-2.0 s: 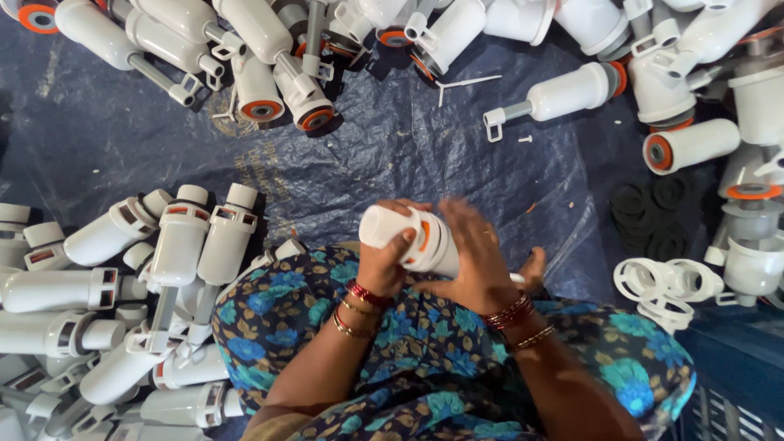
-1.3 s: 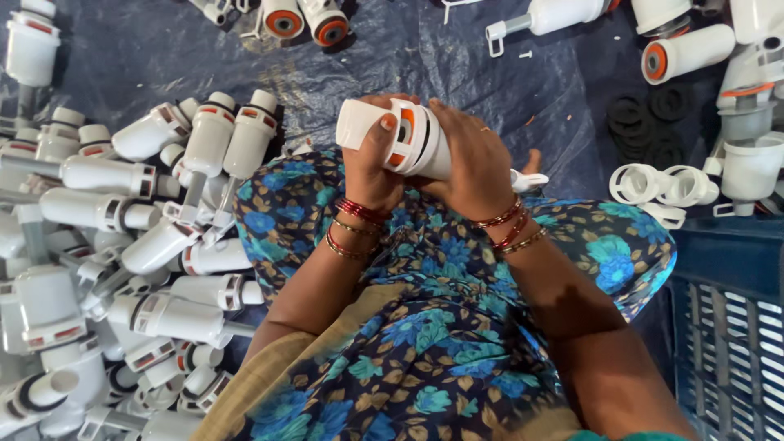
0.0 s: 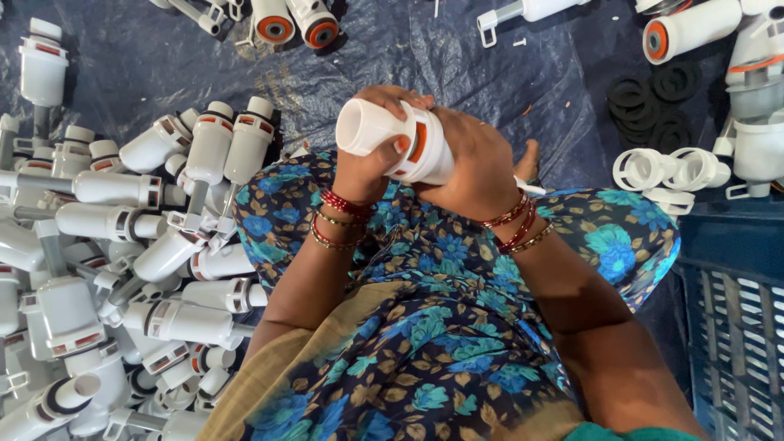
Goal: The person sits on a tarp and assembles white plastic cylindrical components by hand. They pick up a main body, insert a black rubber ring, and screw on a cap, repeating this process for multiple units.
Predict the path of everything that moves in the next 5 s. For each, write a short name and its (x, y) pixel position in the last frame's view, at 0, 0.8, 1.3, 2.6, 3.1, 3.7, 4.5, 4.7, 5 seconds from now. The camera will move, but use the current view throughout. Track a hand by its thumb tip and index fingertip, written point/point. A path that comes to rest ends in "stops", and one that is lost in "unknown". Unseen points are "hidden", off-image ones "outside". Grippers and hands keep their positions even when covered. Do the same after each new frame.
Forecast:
white flush valve with slotted cap: (410, 143) (406, 150) (383, 133) (412, 146) (404, 142) (407, 160) (408, 133) (411, 140) (413, 158)
left hand: (404, 144)/(399, 117) (407, 146)/(391, 117) (372, 113)/(351, 93) (426, 142)/(404, 110) (411, 128)/(387, 105) (424, 162)/(403, 136) (427, 121)/(393, 97) (421, 132)/(400, 109) (439, 166)/(420, 136)
right hand: (416, 184)/(433, 112) (409, 207)/(442, 99) (391, 197)/(413, 94) (405, 183)/(420, 114) (395, 172)/(424, 109) (395, 178)/(422, 124) (394, 157)/(435, 99) (400, 160)/(435, 108) (402, 190)/(425, 122)

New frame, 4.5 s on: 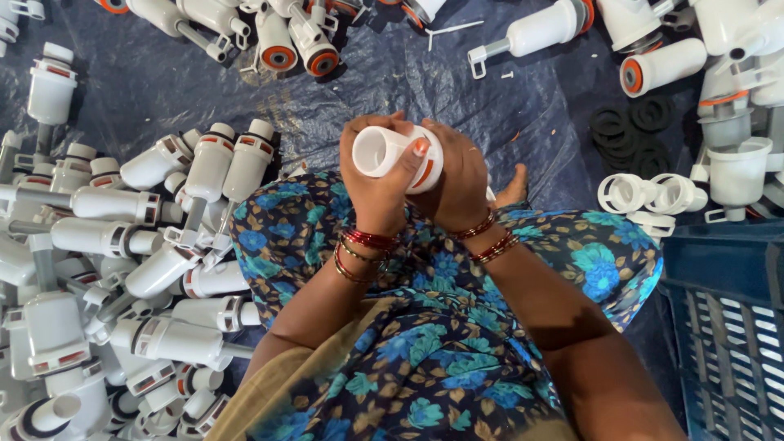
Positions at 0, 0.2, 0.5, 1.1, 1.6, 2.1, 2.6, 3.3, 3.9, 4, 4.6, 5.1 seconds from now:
white flush valve with slotted cap: (404, 157) (406, 164) (408, 181) (405, 147) (400, 153) (390, 152) (393, 159) (409, 109) (423, 127) (420, 122) (435, 128) (429, 142)
black rubber ring: hidden hidden hidden hidden hidden hidden hidden hidden hidden hidden (547, 101) (434, 127)
left hand: (422, 146)/(390, 124) (416, 156)/(397, 135) (432, 187)/(415, 160) (414, 134)/(389, 116) (433, 149)/(420, 127) (397, 148)/(376, 133) (401, 155)/(382, 135) (424, 89)/(393, 68) (441, 146)/(421, 104) (438, 141)/(413, 93) (430, 135)/(426, 100) (414, 136)/(409, 114)
right hand: (390, 179)/(429, 127) (396, 182)/(429, 135) (397, 211)/(420, 147) (395, 168)/(437, 121) (412, 156)/(457, 113) (389, 182)/(423, 130) (379, 181)/(402, 144) (500, 130)/(509, 89) (600, 121)/(614, 116) (605, 120)/(622, 116) (556, 82)/(574, 65) (452, 114)/(443, 106)

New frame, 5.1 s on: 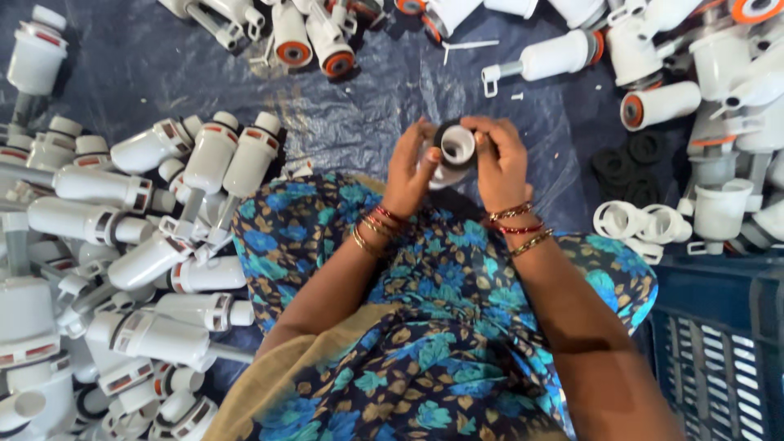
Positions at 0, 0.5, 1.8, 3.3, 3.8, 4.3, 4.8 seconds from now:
white flush valve with slotted cap: (451, 157) (440, 158) (401, 160) (151, 173) stops
black rubber ring: (453, 142) (444, 149) (397, 160) (127, 148) stops
white valve body with orange seal and grey stem: (551, 58) (551, 58) (551, 58) (437, 162) (416, 144) (404, 130) (425, 143)
white slotted threaded cap: (617, 219) (617, 219) (617, 219) (617, 219) (617, 219) (584, 181) (552, 144)
left hand: (436, 150)/(432, 128) (422, 140)/(433, 130) (420, 174)/(404, 135) (418, 169)/(409, 129) (380, 145)/(380, 131) (354, 132)/(375, 128) (393, 148)/(392, 140)
right hand: (478, 132)/(470, 124) (442, 168)/(444, 124) (444, 173)/(437, 123) (501, 183)/(493, 159) (552, 140)/(567, 127) (604, 181)/(626, 175) (567, 150)/(562, 124)

